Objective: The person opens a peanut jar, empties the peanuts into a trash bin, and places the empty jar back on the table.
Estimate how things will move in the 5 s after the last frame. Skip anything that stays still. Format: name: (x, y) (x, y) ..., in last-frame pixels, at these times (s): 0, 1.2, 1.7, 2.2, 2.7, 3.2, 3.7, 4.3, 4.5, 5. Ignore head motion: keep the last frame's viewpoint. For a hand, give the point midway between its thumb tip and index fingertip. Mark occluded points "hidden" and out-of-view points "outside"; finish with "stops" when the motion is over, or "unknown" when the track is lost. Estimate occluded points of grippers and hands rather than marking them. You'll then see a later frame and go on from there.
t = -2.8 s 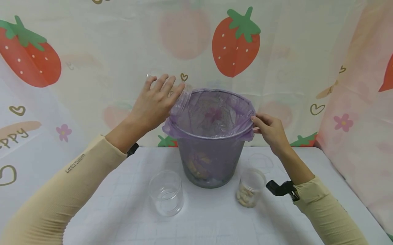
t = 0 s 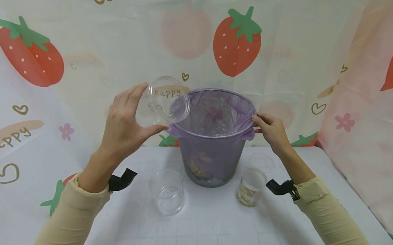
wide clear plastic jar: (163, 105) (169, 129) (181, 148) (197, 166) (210, 181) (212, 189) (213, 191) (212, 194) stops
left hand: (158, 109) (161, 131) (172, 148) (188, 164) (201, 177) (204, 184) (205, 186) (204, 188) stops

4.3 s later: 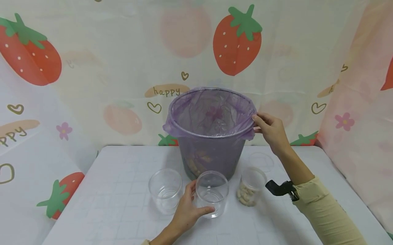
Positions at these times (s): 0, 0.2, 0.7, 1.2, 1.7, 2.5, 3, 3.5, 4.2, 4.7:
left hand: (204, 188) (204, 189) (202, 188) (202, 188) (202, 188) (201, 187) (204, 183) (214, 177) (236, 178) (246, 182)
right hand: (246, 116) (246, 116) (246, 116) (246, 116) (245, 116) (250, 120) (252, 131) (254, 146) (259, 162) (259, 169)

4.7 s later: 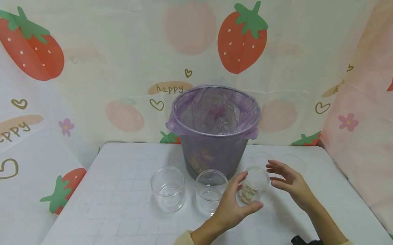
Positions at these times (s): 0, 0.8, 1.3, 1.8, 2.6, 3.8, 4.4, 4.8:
small clear peanut jar: (253, 188) (252, 187) (252, 188) (253, 188) (253, 188) (258, 190) (262, 188) (263, 187)
small translucent screw lid: (257, 178) (256, 178) (257, 178) (257, 178) (257, 178) (262, 177) (267, 174) (268, 172)
left hand: (248, 181) (245, 179) (244, 178) (244, 178) (245, 178) (248, 178) (253, 175) (254, 174)
right hand: (262, 168) (255, 176) (252, 177) (252, 178) (252, 178) (257, 178) (261, 174) (262, 173)

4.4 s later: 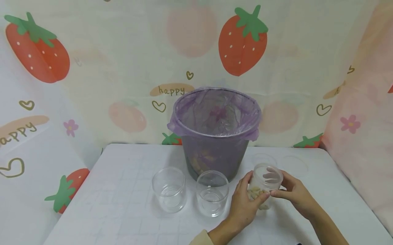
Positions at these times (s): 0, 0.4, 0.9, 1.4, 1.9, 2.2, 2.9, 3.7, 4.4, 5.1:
small clear peanut jar: (263, 189) (263, 188) (260, 186) (250, 180) (239, 175) (230, 174) (218, 174) (216, 177) stops
small translucent screw lid: (268, 176) (268, 173) (265, 170) (255, 163) (241, 158) (233, 157) (220, 157) (218, 160) (216, 161) (219, 162)
left hand: (254, 176) (255, 175) (252, 173) (243, 168) (230, 165) (222, 164) (211, 164) (213, 166) (213, 167) (215, 170)
right hand: (262, 176) (263, 174) (259, 172) (249, 166) (237, 163) (230, 162) (218, 162) (217, 164) (217, 164) (221, 157)

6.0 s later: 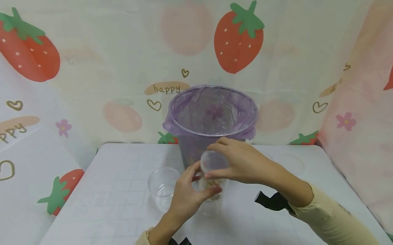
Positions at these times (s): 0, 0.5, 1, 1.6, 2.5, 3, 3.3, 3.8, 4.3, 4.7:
small clear peanut jar: (213, 180) (214, 181) (213, 181) (213, 184) (213, 181) (216, 186) (215, 183) (212, 181) (213, 185) (218, 188)
small translucent screw lid: (215, 163) (217, 164) (215, 164) (214, 168) (216, 164) (221, 170) (219, 167) (215, 163) (216, 167) (222, 172)
right hand: (204, 160) (205, 162) (204, 163) (204, 167) (204, 163) (213, 174) (205, 168) (203, 162) (206, 167) (213, 173)

